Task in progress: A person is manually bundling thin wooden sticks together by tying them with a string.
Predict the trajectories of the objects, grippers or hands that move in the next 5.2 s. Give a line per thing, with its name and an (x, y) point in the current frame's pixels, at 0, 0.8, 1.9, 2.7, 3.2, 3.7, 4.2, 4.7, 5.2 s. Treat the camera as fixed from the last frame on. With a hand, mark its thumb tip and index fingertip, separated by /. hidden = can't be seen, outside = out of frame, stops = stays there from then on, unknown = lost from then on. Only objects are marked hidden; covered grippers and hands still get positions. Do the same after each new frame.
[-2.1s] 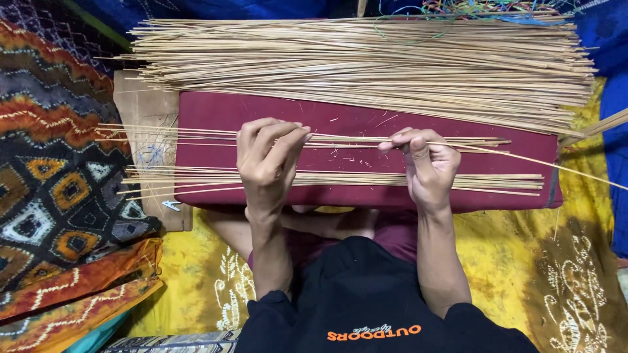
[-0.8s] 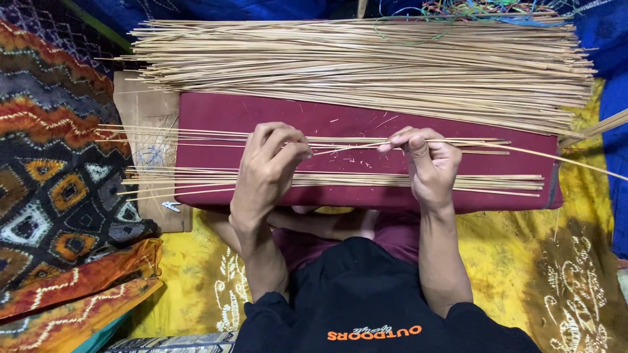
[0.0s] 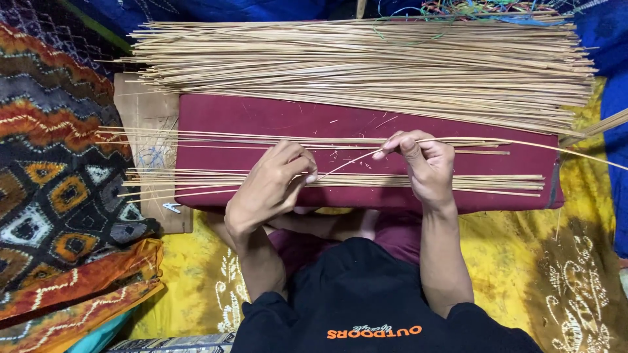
long thin wooden stick: (471, 138) (469, 136) (463, 155) (459, 164) (455, 177) (453, 180) (454, 168) (459, 161) (460, 151)
left hand: (312, 176)/(309, 177) (319, 153)/(325, 157) (302, 124)/(306, 118) (303, 119)/(305, 117) (293, 120)/(297, 126) (287, 121)/(292, 127) (321, 128)/(323, 138) (299, 116)/(313, 109) (307, 132)/(314, 128)
right hand: (408, 139)/(389, 151) (433, 132)/(412, 141) (421, 141)/(401, 141) (407, 152)/(388, 153) (386, 159)/(368, 158) (380, 163)/(362, 163) (401, 148)/(380, 146) (412, 143)/(393, 141) (421, 141)/(402, 142)

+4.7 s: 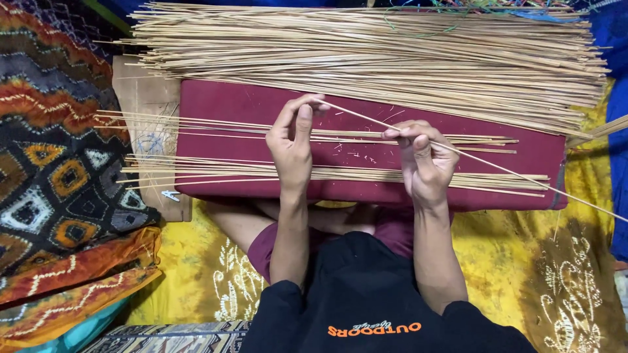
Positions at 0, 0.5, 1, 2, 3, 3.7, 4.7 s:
long thin wooden stick: (471, 157) (473, 147) (472, 143) (474, 137) (474, 141) (454, 165) (439, 147)
left hand: (308, 106)/(322, 99) (316, 123)/(324, 118) (318, 131)/(325, 125) (323, 133)/(331, 128) (321, 132)/(328, 132) (313, 132)/(329, 140) (350, 139)/(364, 143)
right hand: (422, 137)/(403, 135) (431, 135)/(412, 136) (435, 133)/(415, 136) (442, 129)/(422, 133) (438, 131)/(418, 136) (395, 152)/(376, 155) (385, 147)/(377, 145)

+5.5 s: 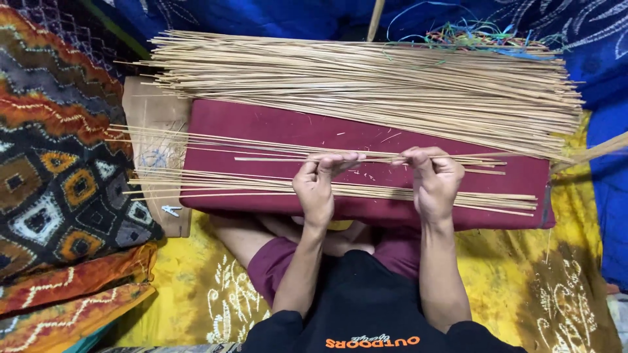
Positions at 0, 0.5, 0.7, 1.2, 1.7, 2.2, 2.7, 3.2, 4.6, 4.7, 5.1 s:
long thin wooden stick: (430, 159) (426, 162) (417, 163) (399, 155) (376, 158) (381, 159) (368, 160) (365, 157) (353, 158) (343, 157) (345, 157)
left hand: (327, 154)/(343, 161) (321, 155)/(334, 158) (322, 153)/(338, 155) (317, 136)/(334, 143) (330, 146)/(319, 149) (349, 156)/(341, 157) (338, 151)/(331, 146) (352, 153)/(341, 149) (333, 150)/(319, 144) (340, 153)/(327, 147) (333, 150)/(353, 154)
right hand: (417, 153)/(408, 157) (394, 156)/(385, 161) (409, 156)/(400, 158) (407, 153)/(400, 156) (388, 162)/(383, 164) (415, 144)/(403, 156) (380, 163)/(374, 163) (390, 156)/(391, 158) (403, 153)/(403, 151) (400, 157)/(401, 155) (400, 156)/(400, 155)

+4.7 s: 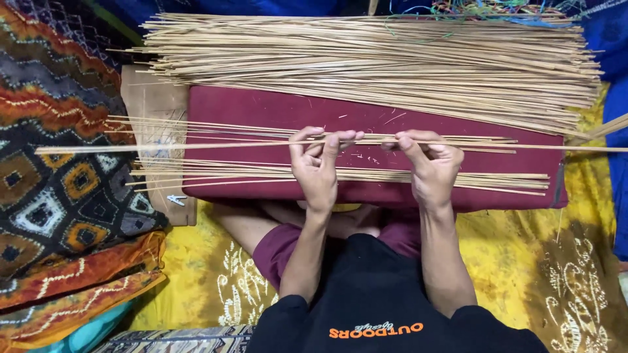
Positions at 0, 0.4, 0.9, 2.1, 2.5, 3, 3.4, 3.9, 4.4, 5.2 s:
long thin wooden stick: (338, 141) (339, 140) (336, 139) (319, 136) (334, 134) (369, 141) (375, 149) (372, 145) (349, 134) (317, 135)
left hand: (334, 136)/(320, 130) (326, 133)/(348, 137) (338, 132)/(347, 132) (335, 130)/(338, 133) (284, 131)/(293, 130) (327, 133)/(342, 136) (326, 139)/(345, 139) (332, 136)/(352, 136) (335, 130)/(347, 127) (331, 130)/(340, 127)
right hand: (397, 139)/(398, 137) (397, 137)/(397, 137) (401, 137)/(398, 140) (393, 147)/(390, 146) (445, 128)/(432, 132) (417, 138)/(404, 146) (405, 147)/(393, 153) (400, 145)/(392, 144) (423, 133)/(418, 136) (407, 136)/(406, 140)

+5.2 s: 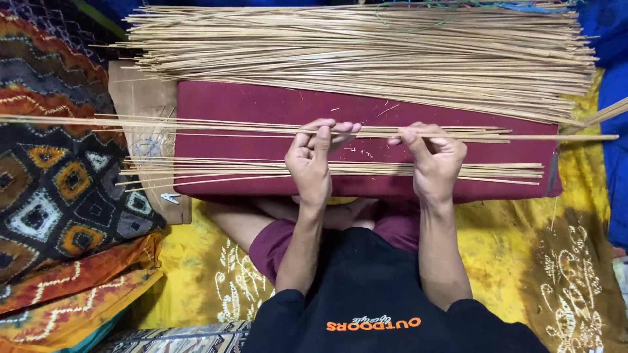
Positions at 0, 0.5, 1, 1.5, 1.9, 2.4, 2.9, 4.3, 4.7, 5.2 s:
long thin wooden stick: (310, 132) (306, 137) (292, 138) (282, 137) (265, 135) (256, 135) (246, 135) (234, 136) stops
left hand: (324, 127)/(333, 123) (333, 128)/(347, 132) (344, 134)/(353, 135) (341, 132)/(345, 130) (349, 132)/(345, 132) (333, 129)/(333, 129) (320, 129)/(324, 131) (309, 129)/(310, 128) (312, 129)/(314, 129) (334, 128)/(335, 129)
right hand: (402, 132)/(400, 135) (401, 136)/(399, 139) (390, 142)/(389, 143) (398, 142)/(389, 140) (393, 140)/(388, 141) (415, 138)/(403, 136) (448, 129)/(436, 130) (412, 144)/(412, 140) (443, 129)/(434, 134) (432, 131)/(424, 136)

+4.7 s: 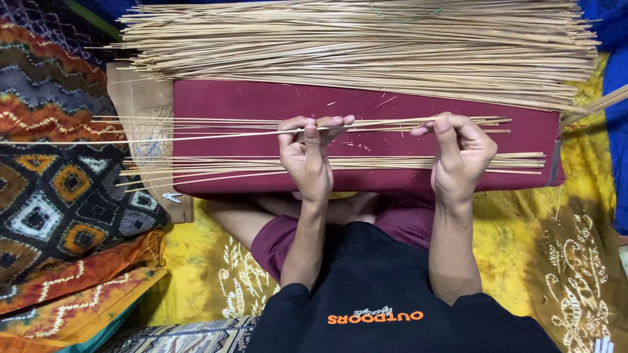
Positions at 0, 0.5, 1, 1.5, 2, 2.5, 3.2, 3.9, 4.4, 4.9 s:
long thin wooden stick: (226, 135) (224, 136) (222, 135) (224, 142) (221, 138) (220, 134) (213, 134) (219, 135) (217, 128) (220, 129)
left hand: (307, 124)/(309, 125) (329, 123)/(329, 125) (330, 124)/(329, 125) (351, 126)/(351, 127) (330, 121)/(330, 125) (327, 123)/(327, 125) (331, 123)/(331, 127) (332, 119)/(332, 121) (335, 118)/(336, 121) (348, 118)/(342, 121)
right hand: (440, 121)/(431, 126) (429, 123)/(421, 129) (400, 134)/(397, 135) (446, 114)/(427, 135) (436, 137)/(421, 122) (420, 132)/(415, 128) (422, 129)/(424, 131) (397, 140)/(396, 141) (379, 165)/(379, 173) (387, 160)/(383, 163)

